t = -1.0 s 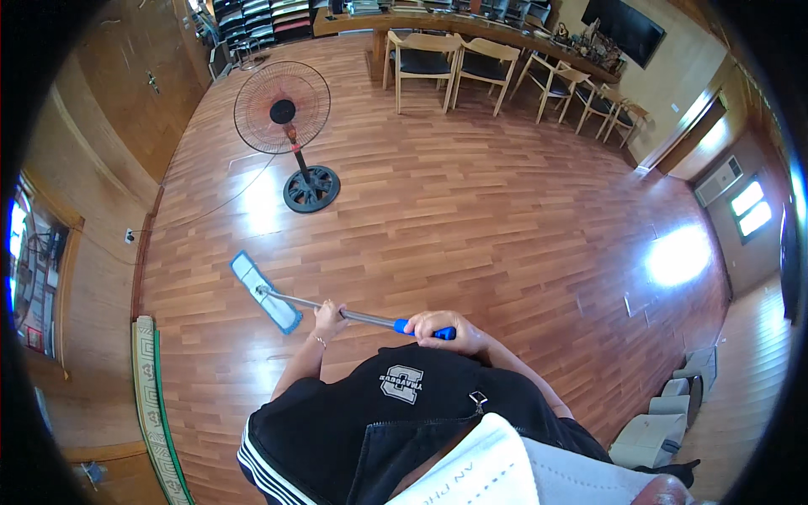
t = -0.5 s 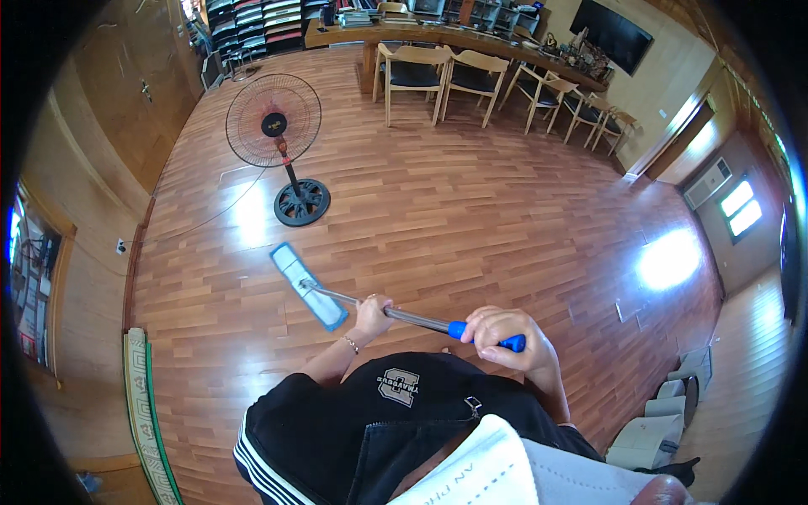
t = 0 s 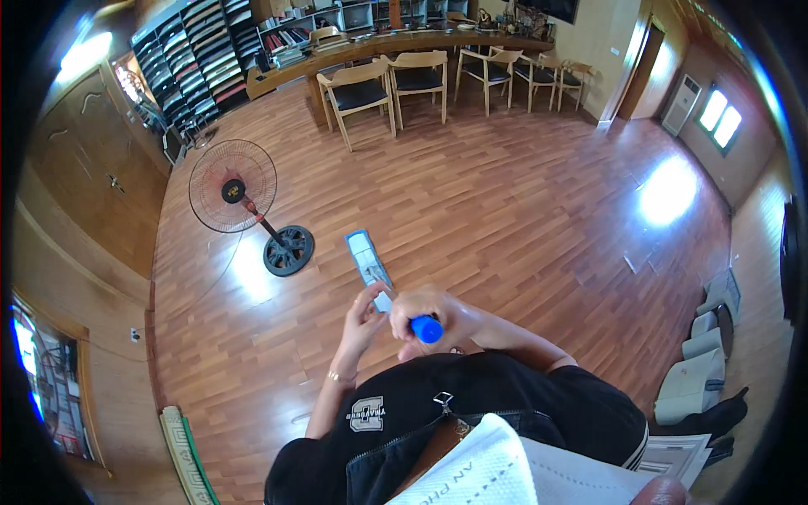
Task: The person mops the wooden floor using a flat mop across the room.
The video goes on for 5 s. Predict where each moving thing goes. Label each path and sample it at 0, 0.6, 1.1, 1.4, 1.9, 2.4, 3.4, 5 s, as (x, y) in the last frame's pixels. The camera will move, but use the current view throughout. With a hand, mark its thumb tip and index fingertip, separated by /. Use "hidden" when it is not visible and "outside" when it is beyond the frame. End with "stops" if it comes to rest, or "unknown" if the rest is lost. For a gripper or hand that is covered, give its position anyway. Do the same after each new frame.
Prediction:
flat mop with blue head and metal handle: (371, 273) (385, 252) (427, 223) (488, 198) (570, 216) (579, 255) (318, 321) (602, 375)
left hand: (389, 315)/(378, 287) (366, 364)/(354, 360) (450, 324)/(436, 319) (501, 266)/(491, 256) (550, 274)/(546, 272) (548, 287)/(539, 286) (395, 424)/(369, 423) (596, 430)/(589, 428)
right hand: (403, 363)/(412, 339) (360, 344)/(356, 337) (392, 299)/(394, 295) (451, 256)/(457, 251) (533, 259)/(538, 260) (533, 282)/(539, 283) (330, 372)/(339, 364) (559, 369)/(565, 370)

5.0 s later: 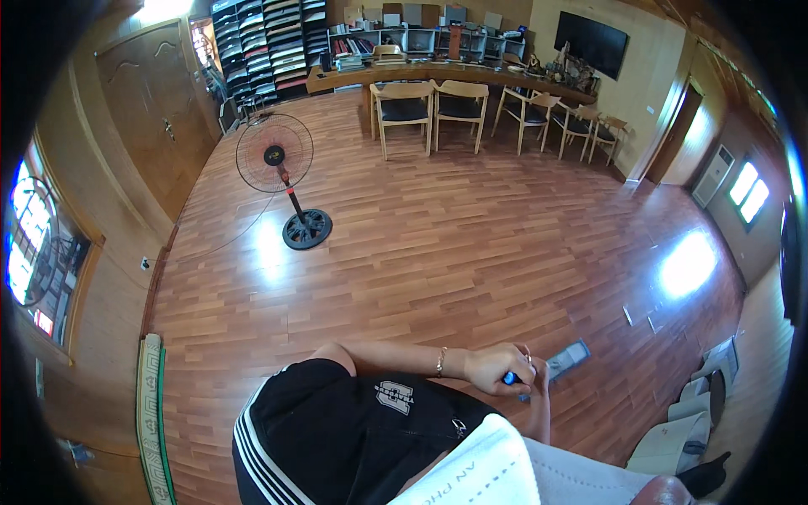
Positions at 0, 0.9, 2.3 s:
flat mop with blue head and metal handle: (554, 366) (403, 353) (260, 313)
left hand: (524, 395)/(517, 391) (399, 484)/(396, 465) (351, 344)/(350, 339)
right hand: (519, 368)/(525, 372) (399, 385)/(413, 386) (349, 362)/(355, 368)

